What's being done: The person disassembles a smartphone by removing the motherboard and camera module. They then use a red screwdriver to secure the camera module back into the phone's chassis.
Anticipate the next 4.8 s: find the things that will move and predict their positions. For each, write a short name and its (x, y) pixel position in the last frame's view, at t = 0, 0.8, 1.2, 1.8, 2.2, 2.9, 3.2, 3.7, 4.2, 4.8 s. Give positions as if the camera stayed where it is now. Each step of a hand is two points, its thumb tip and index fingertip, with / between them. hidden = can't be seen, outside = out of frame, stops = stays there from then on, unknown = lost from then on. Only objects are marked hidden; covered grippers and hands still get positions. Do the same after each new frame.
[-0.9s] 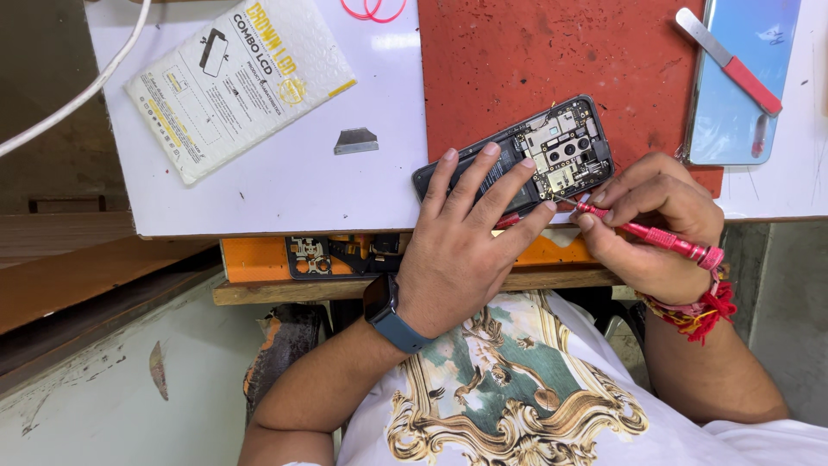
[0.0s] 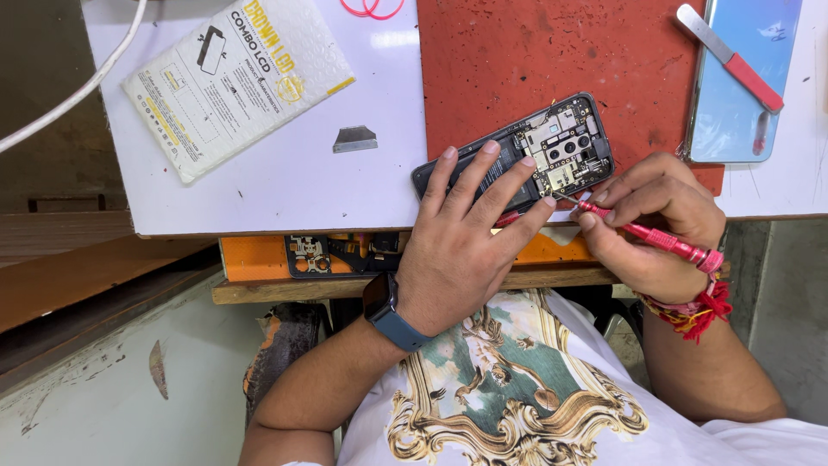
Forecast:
red precision screwdriver: (651, 234) (644, 236) (647, 235) (657, 231) (608, 241) (663, 243) (655, 228) (649, 234) stops
right hand: (584, 214)/(617, 220) (580, 214)/(613, 220) (583, 213)/(616, 219) (594, 204)/(623, 209) (585, 200)/(571, 181) (629, 206)/(625, 192) (593, 209)/(621, 207) (587, 213)/(615, 220) stops

